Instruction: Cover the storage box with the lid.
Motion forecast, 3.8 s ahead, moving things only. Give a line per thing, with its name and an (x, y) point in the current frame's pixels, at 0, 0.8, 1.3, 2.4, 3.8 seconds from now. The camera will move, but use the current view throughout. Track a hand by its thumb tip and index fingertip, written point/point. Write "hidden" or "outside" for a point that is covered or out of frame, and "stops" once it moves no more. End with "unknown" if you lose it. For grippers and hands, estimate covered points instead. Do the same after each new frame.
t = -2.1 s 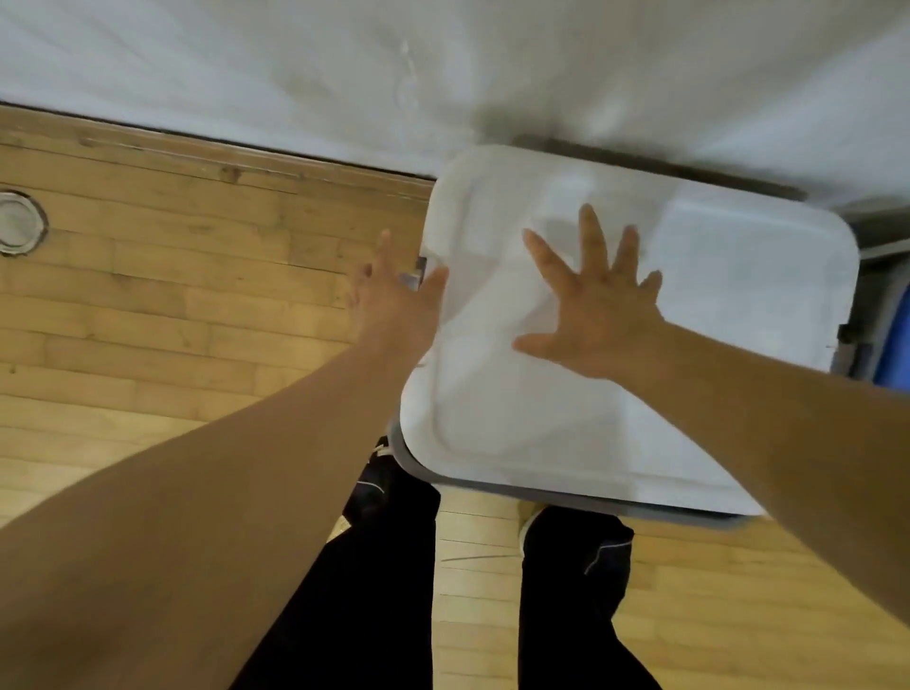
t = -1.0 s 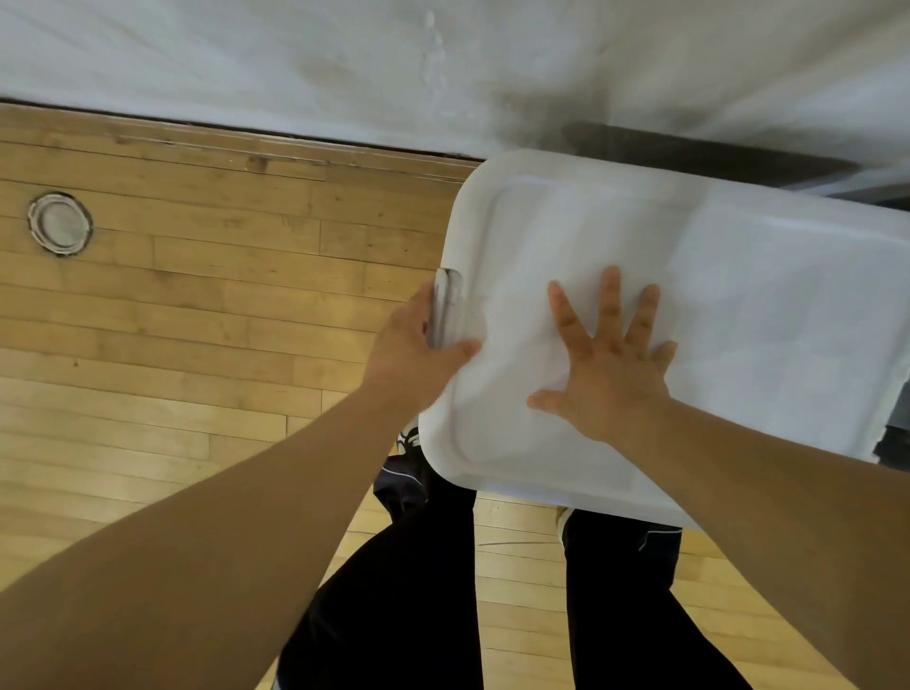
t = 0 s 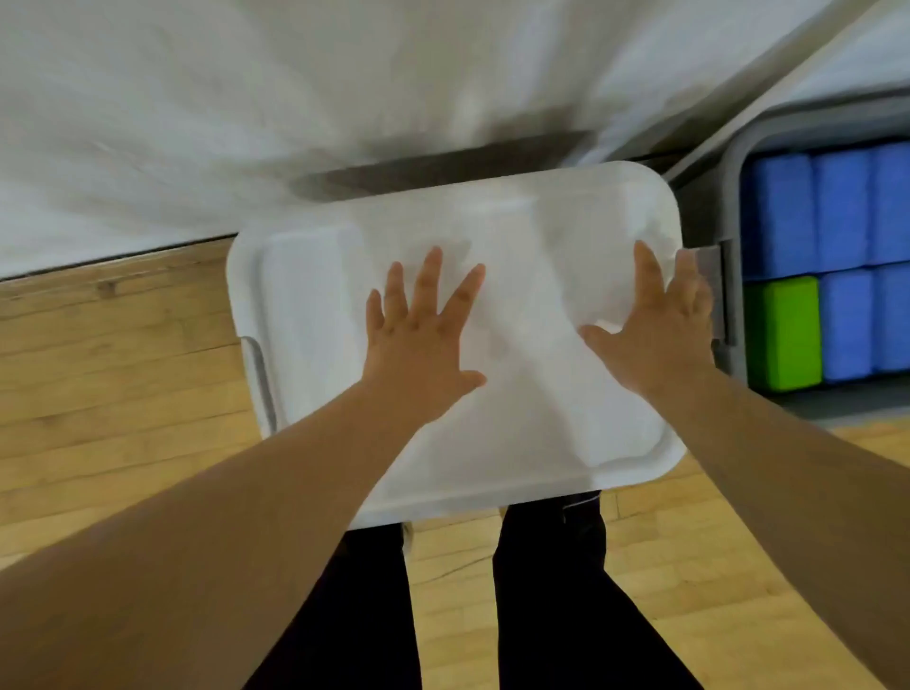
white plastic box lid: (846, 68) (846, 68) (846, 68) (846, 68) (808, 64)
left hand: (489, 369)/(474, 259) (489, 388)/(497, 279) (493, 390)/(498, 279) (611, 397)/(560, 280) outside
right hand: (584, 324)/(645, 244) (577, 322)/(656, 270) (618, 319)/(646, 273) (736, 350)/(778, 223) outside

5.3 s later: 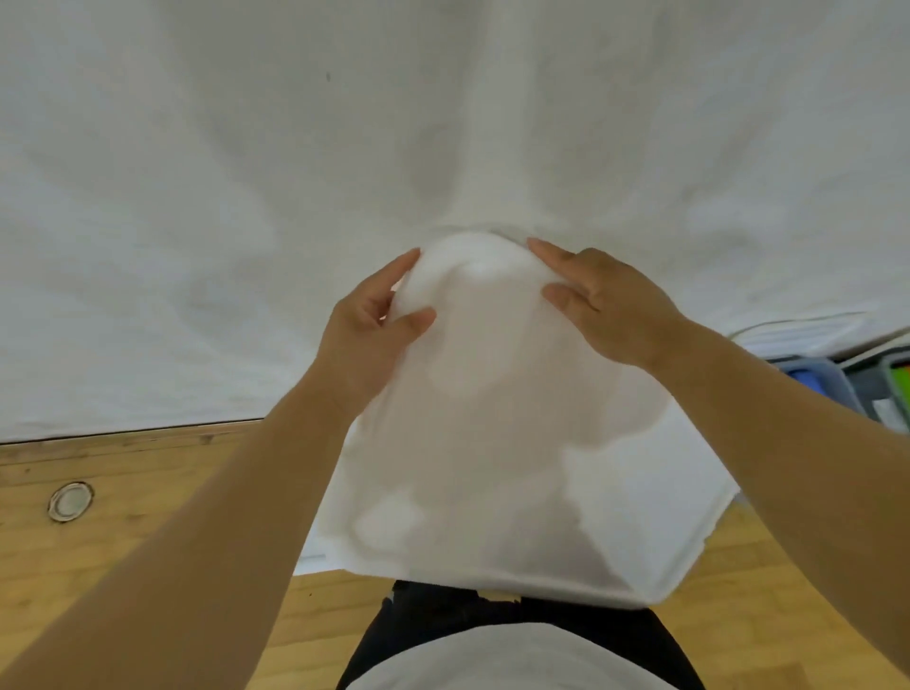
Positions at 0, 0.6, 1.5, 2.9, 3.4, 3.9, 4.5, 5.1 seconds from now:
white plastic box lid: (519, 434) (685, 432) (645, 489) (605, 449) stops
left hand: (426, 314)/(413, 252) (576, 314)/(555, 275) (549, 431)/(529, 417) (529, 452)/(497, 427) (534, 473)/(502, 443) (545, 476)/(514, 437) (641, 458)/(641, 410) (624, 465)/(627, 415)
right hand: (553, 282)/(538, 231) (705, 311)/(694, 264) (622, 412)/(609, 395) (581, 478)/(578, 430) (578, 478)/(575, 430) (580, 476)/(578, 428) (659, 457)/(683, 424) (657, 452)/(682, 438)

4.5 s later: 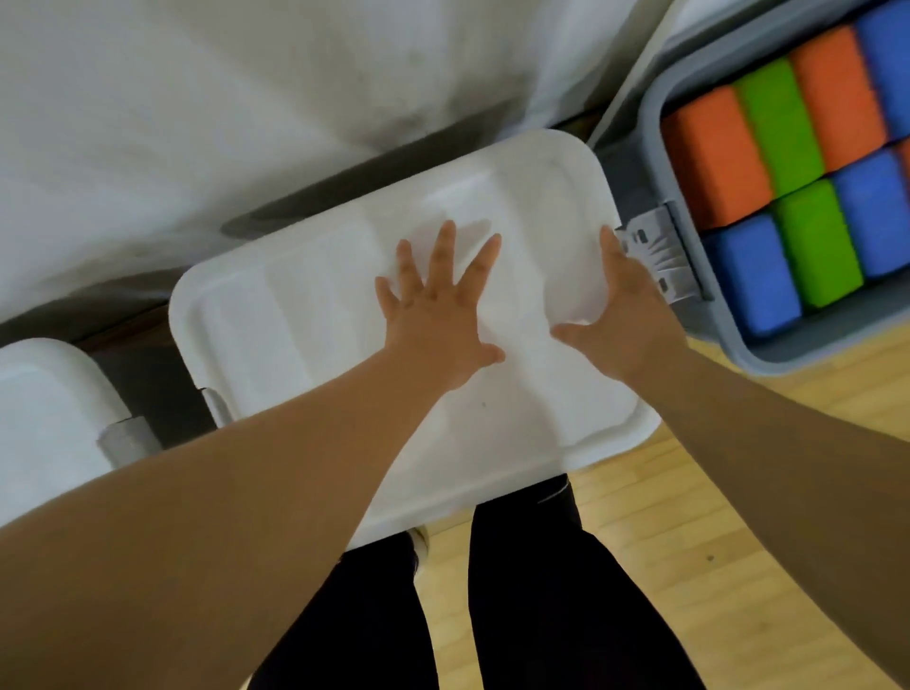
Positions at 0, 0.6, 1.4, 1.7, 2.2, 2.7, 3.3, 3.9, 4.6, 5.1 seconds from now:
white plastic box lid: (682, 36) (682, 36) (682, 36) (682, 36) outside outside outside hidden hidden hidden
left hand: (506, 346)/(487, 229) (473, 368)/(464, 247) (475, 366)/(464, 246) (558, 311)/(530, 185) outside outside unknown
right hand: (552, 327)/(610, 227) (549, 316)/(617, 253) (592, 303)/(603, 251) (686, 252)/(719, 177) outside outside unknown

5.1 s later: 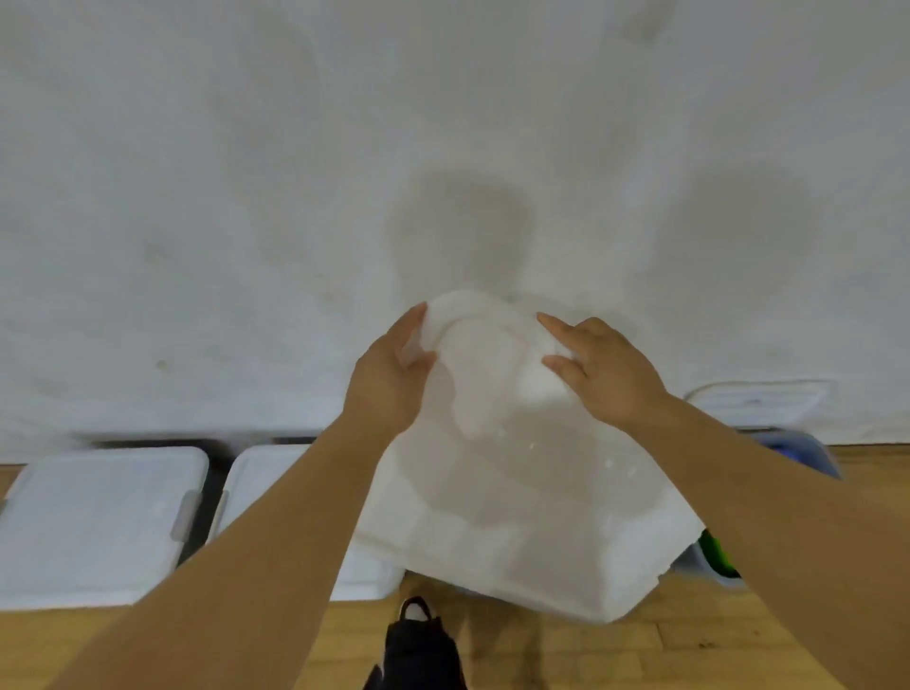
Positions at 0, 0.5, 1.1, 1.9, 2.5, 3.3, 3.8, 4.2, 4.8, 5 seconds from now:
white plastic box lid: (526, 462) (524, 504) (541, 511) (534, 501) (532, 501) (541, 505) stops
left hand: (429, 348)/(419, 300) (435, 420)/(428, 391) (447, 471)/(435, 456) (454, 496)/(425, 490) (455, 524)/(434, 498) (507, 511)/(493, 471) (587, 522)/(583, 475) stops
right hand: (549, 352)/(544, 311) (515, 411)/(512, 390) (498, 447)/(493, 433) (491, 518)/(496, 467) (492, 519)/(497, 469) (531, 503)/(543, 468) (605, 514)/(636, 497) (606, 508)/(628, 514) (629, 515)/(632, 500) (626, 516)/(630, 501)

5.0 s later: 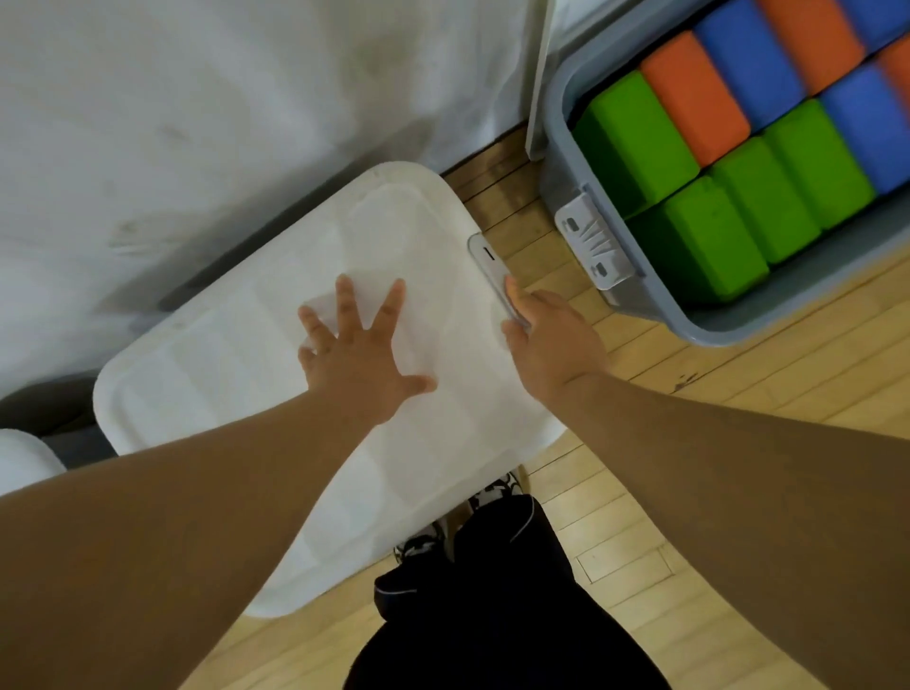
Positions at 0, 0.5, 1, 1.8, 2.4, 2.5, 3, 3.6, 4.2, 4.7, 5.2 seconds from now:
white plastic box lid: (583, 28) (583, 28) (583, 28) (583, 28) outside outside outside hidden hidden outside (797, 107)
left hand: (435, 377)/(394, 278) (415, 443)/(353, 336) unknown
right hand: (506, 316)/(510, 272) (547, 387)/(607, 271) unknown

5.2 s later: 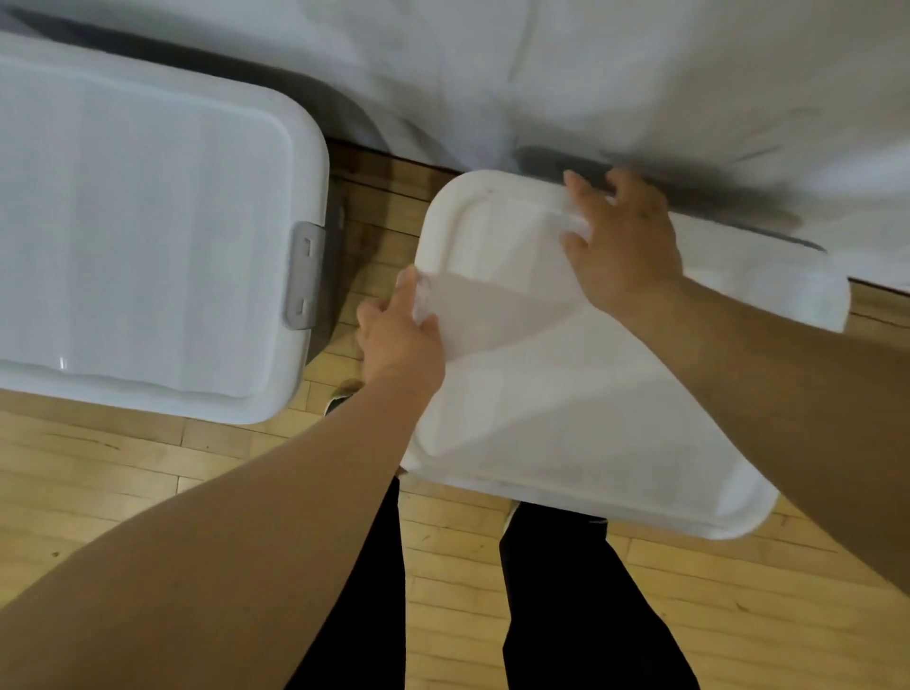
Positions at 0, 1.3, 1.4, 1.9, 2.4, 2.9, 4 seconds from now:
white plastic box lid: (611, 356) (630, 340) stops
left hand: (421, 310)/(405, 263) (445, 345)/(419, 275) (446, 347)/(420, 276) (578, 358)/(583, 272) (740, 417)/(807, 336) (734, 422)/(807, 340) (735, 417)/(796, 338)
right hand: (565, 232)/(576, 174) (505, 386)/(535, 294) (506, 385)/(537, 292) (626, 380)/(660, 310) (768, 420)/(832, 405) (768, 419)/(778, 400) (787, 429)/(810, 400)

